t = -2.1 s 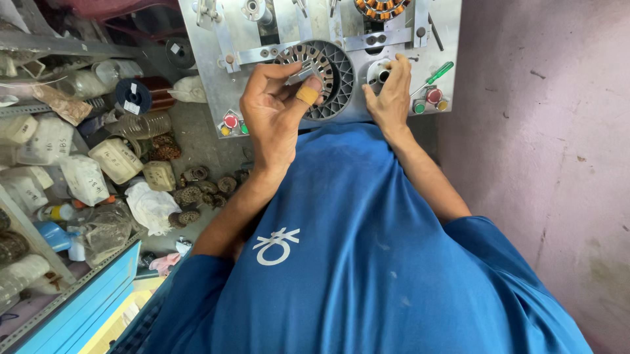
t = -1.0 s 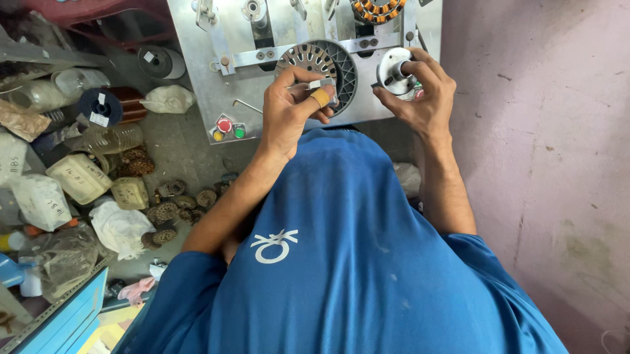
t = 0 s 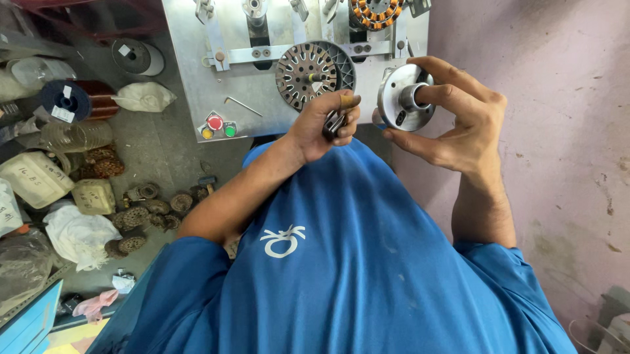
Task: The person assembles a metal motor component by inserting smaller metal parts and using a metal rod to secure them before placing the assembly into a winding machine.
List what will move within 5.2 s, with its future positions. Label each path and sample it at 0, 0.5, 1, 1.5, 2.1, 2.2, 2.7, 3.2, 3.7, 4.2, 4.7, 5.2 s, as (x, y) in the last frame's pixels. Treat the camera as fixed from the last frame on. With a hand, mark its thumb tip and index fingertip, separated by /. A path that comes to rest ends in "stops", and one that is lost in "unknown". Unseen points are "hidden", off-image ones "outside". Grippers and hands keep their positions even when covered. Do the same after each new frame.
round slotted metal hub: (407, 97) (412, 103) (437, 104) (461, 104) (460, 83) (461, 81) (454, 79) (446, 78) (407, 88) (409, 105) (408, 103) (402, 100)
small grooved metal block: (335, 123) (341, 118) hidden hidden hidden hidden hidden (354, 85) (384, 106) (386, 109) (388, 111) (384, 107)
left hand: (356, 91)/(349, 105) (367, 83)/(363, 77) (452, 98)/(461, 94) (456, 99)/(460, 87) (450, 94)/(451, 94) (455, 94)/(464, 90) (443, 91)/(441, 87) (394, 86)/(383, 85) (411, 107)/(405, 98) (392, 118)/(396, 111) (395, 120)/(399, 109) (396, 111)/(398, 100)
right hand: (387, 128)/(414, 98) (389, 132)/(463, 84) (391, 124)/(475, 75) (407, 112)/(495, 70) (410, 96)/(505, 57) (413, 89)/(507, 54) (403, 91)/(490, 56) (450, 92)/(460, 73) (443, 89)/(409, 66) (440, 107)/(393, 84) (436, 103)/(395, 87) (429, 99)/(389, 79)

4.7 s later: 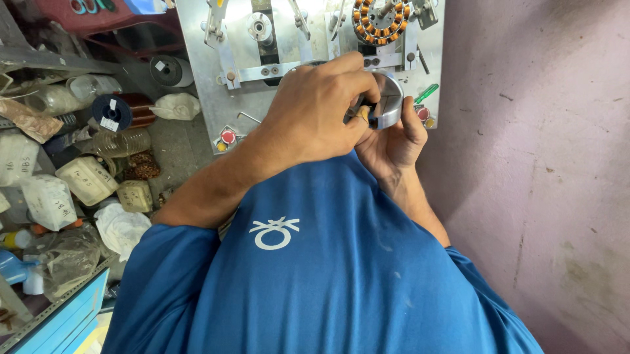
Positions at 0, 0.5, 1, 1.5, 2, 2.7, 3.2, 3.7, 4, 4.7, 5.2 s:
round slotted metal hub: (386, 100) (382, 98) (387, 94) (379, 99) (372, 108) (369, 111) (366, 114) (364, 114) (364, 117) (359, 121) (356, 130)
small grooved metal block: (355, 108) (351, 104) (331, 90) (322, 102) (324, 108) (325, 112) (321, 113) stops
left hand: (363, 117)/(365, 106) (363, 108)/(364, 97) (329, 95)/(333, 64) (333, 88)/(309, 82) (338, 87)/(313, 91) (335, 88)/(314, 96) (333, 83)/(312, 94) (333, 81)/(315, 96) (334, 78)/(311, 97) (327, 75)/(307, 97) (326, 75)/(306, 94)
right hand: (414, 99)/(373, 84) (409, 96)/(368, 76) (411, 117)/(399, 75) (382, 135)/(404, 103) (370, 148)/(395, 108) (365, 155)/(391, 114) (361, 155)/(388, 114) (357, 157)/(387, 116) (356, 160)/(388, 120) (347, 165)/(384, 121) (339, 174)/(378, 132)

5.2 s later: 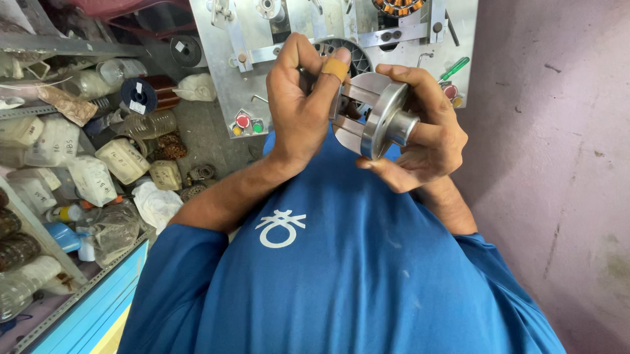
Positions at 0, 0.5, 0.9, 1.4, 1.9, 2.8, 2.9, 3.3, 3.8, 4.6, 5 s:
round slotted metal hub: (375, 118) (378, 117) (377, 118) (377, 118) (378, 116) (372, 119) (373, 119) (371, 118) (370, 118) (390, 98) (424, 79)
small grooved metal block: (334, 104) (334, 111) (334, 106) (332, 108) (333, 107) (329, 107) (329, 109) (329, 107) (321, 102) (330, 105) (318, 100)
left hand: (341, 55)/(320, 78) (347, 67)/(322, 92) (340, 59)/(320, 81) (339, 62)/(316, 86) (343, 63)/(319, 83) (339, 66)/(314, 88) (341, 67)/(314, 88) (340, 63)/(315, 85) (339, 61)/(314, 81) (340, 66)/(315, 85) (318, 60)/(302, 79)
right hand: (356, 166)/(400, 120) (368, 167)/(411, 113) (361, 167)/(399, 119) (363, 166)/(399, 119) (364, 164)/(405, 119) (361, 166)/(398, 124) (363, 165)/(399, 123) (360, 163)/(399, 125) (359, 162)/(397, 123) (407, 124)/(409, 87) (409, 88)/(430, 79)

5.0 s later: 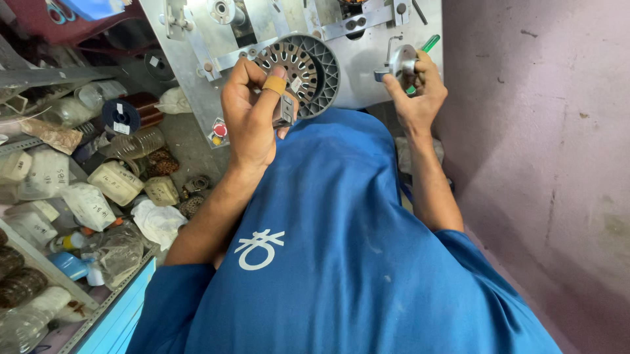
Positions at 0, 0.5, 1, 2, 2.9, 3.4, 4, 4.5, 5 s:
round slotted metal hub: (400, 67) (358, 60) (348, 60) (348, 60) hidden hidden hidden hidden hidden
small grooved metal block: (285, 109) (293, 113) (305, 104) (312, 98) (188, 174) (140, 168) (116, 170) (120, 158) (122, 152)
L-shaped metal hex key: (236, 108) (236, 108) (236, 108) (236, 108) (236, 108) (238, 98) (240, 85) (130, 160) (137, 155)
left hand: (278, 69)/(265, 91) (293, 73)/(279, 91) (303, 70)/(300, 83) (297, 92)/(303, 74) (199, 170)/(186, 159) (112, 171)/(101, 136) (92, 163)/(108, 145) (104, 148)/(107, 140) (101, 139)/(106, 131)
right hand: (388, 77)/(407, 64) (343, 80)/(362, 68) (354, 83)/(357, 71) (395, 49)/(401, 44) (296, 110)/(295, 103) (250, 96)/(250, 83) (247, 88)/(241, 77) (152, 154)/(123, 153) (155, 157)/(135, 148)

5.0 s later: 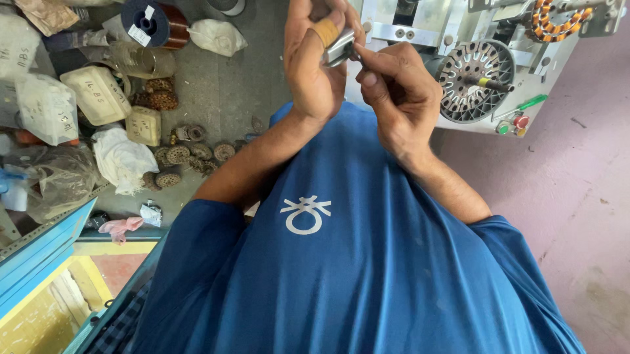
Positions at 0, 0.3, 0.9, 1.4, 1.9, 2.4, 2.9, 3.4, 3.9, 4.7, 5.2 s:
small grooved metal block: (339, 47) (350, 50) (342, 58) (355, 88) (354, 79) (353, 74) (353, 70) (352, 66) (354, 64) (349, 52) (349, 35)
L-shaped metal hex key: (358, 59) (367, 64) hidden hidden hidden hidden hidden hidden (374, 79) (368, 70) hidden
left hand: (334, 19)/(341, 12) (333, 8)/(367, 35) (346, 23)/(351, 28) (366, 71)/(371, 65) (366, 47)/(365, 53) (360, 45)/(360, 43) (357, 41)/(358, 39) (353, 35)/(353, 31) (353, 37)/(353, 25) (346, 17)/(347, 17) outside/(388, 17)
right hand: (366, 72)/(363, 50) (374, 69)/(370, 50) (372, 74)/(362, 58) (399, 107)/(369, 93) (393, 95)/(368, 82) (388, 89)/(369, 76) (387, 87)/(370, 71) (386, 84)/(371, 67) (383, 81)/(380, 60) (374, 77)/(370, 58) (372, 60)/(384, 45)

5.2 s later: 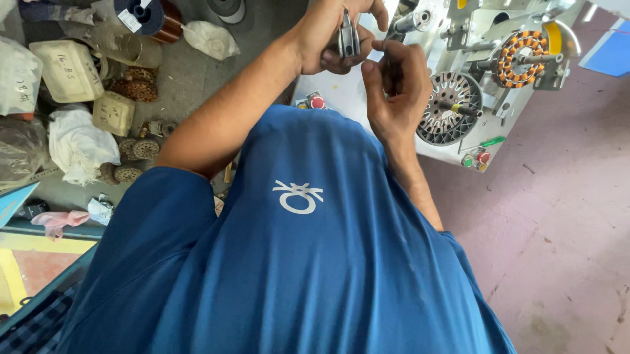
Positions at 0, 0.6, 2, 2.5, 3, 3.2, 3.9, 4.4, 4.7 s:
small grooved metal block: (348, 37) (369, 25) (378, 20) (396, 14) (417, 7) (425, 27) (414, 34) (379, 33) (354, 68)
left hand: outside/(383, 29) outside/(371, 37) outside/(374, 17) outside/(371, 14) outside/(422, 2) (416, 7)/(425, 17) (406, 13)/(408, 32) (373, 15)/(395, 21) (356, 44)/(350, 61)

